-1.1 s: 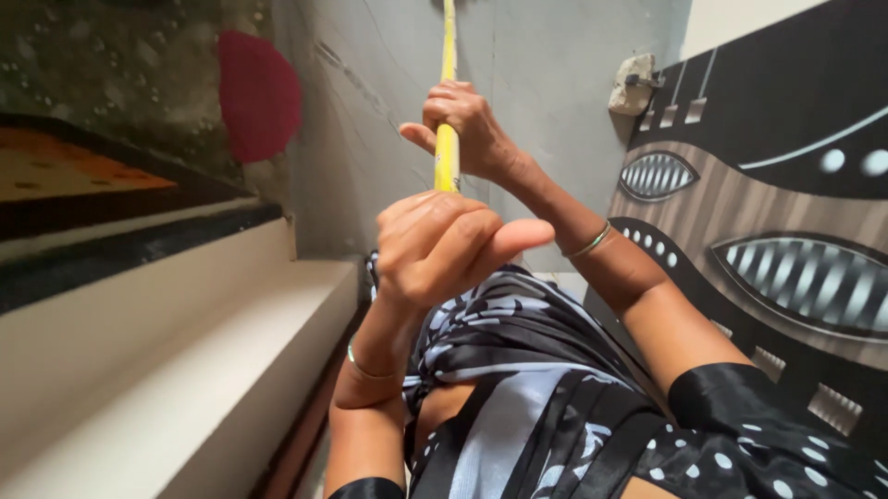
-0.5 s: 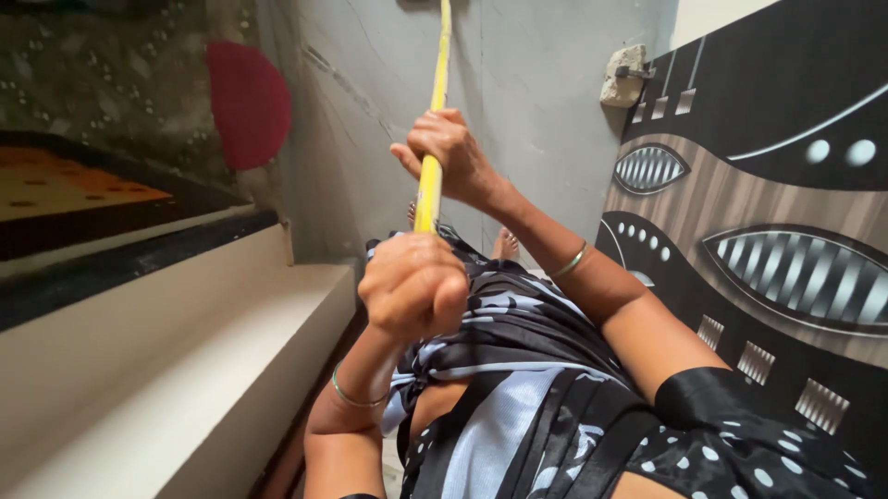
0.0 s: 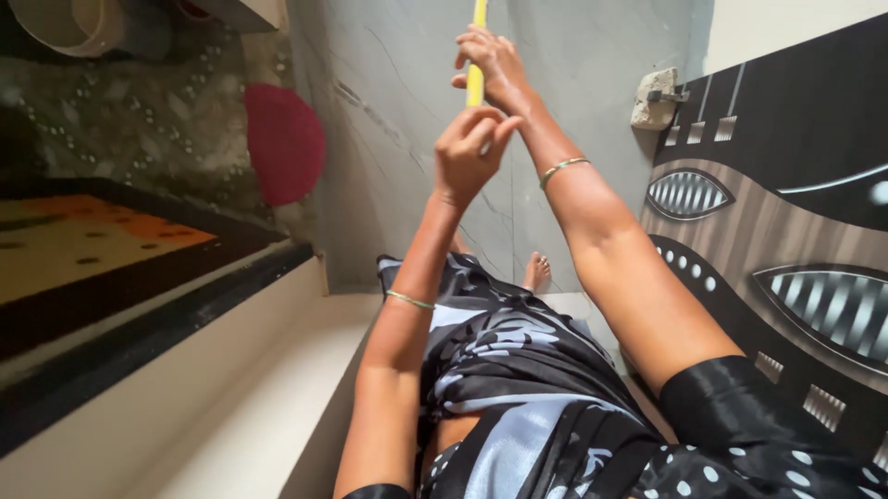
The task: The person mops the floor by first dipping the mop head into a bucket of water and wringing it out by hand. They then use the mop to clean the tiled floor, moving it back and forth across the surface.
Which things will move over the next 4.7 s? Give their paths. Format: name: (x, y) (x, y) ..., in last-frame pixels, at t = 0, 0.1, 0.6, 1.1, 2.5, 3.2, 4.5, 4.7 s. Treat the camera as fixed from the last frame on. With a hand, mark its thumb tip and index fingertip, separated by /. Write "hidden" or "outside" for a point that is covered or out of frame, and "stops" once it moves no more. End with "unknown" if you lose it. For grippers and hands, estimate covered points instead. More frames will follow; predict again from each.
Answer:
yellow-handled string mop: (480, 17) (486, 20) (537, 124) (591, 271) (536, 109) (623, 12) (725, 27) (724, 24)
left hand: (525, 112)/(502, 123) (542, 126)/(508, 134) (621, 295)/(567, 289) outside (570, 365)/(534, 303) (658, 222)/(609, 199) (833, 339)/(793, 248) (843, 277)/(764, 236)
right hand: (457, 80)/(463, 63) (466, 87)/(473, 68) (490, 175)/(516, 164) (479, 280)/(514, 285) (488, 165)/(517, 174) (520, 76)/(553, 87) (599, 93)/(625, 106) (602, 81)/(623, 89)

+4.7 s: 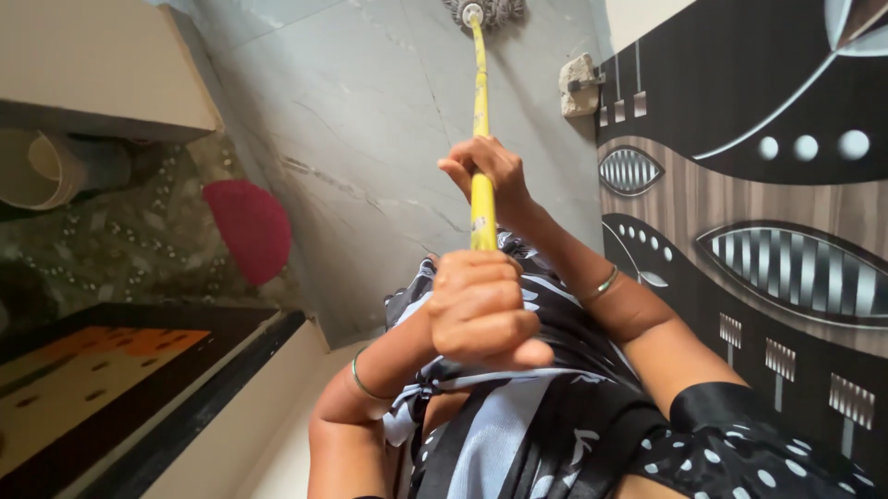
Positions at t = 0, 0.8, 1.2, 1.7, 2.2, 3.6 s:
yellow-handled string mop: (481, 122) outside outside (555, 121) (578, 79) (548, 60)
left hand: (560, 353)/(524, 314) (537, 62)/(532, 58) (541, 103)/(543, 95) (568, 268)/(575, 260) (603, 235)/(622, 227) (539, 177)/(541, 163)
right hand: (440, 159)/(460, 162) (481, 25)/(494, 18) (482, 66)/(497, 61) (493, 165)/(507, 163) (541, 122)/(553, 121) (486, 107)/(504, 105)

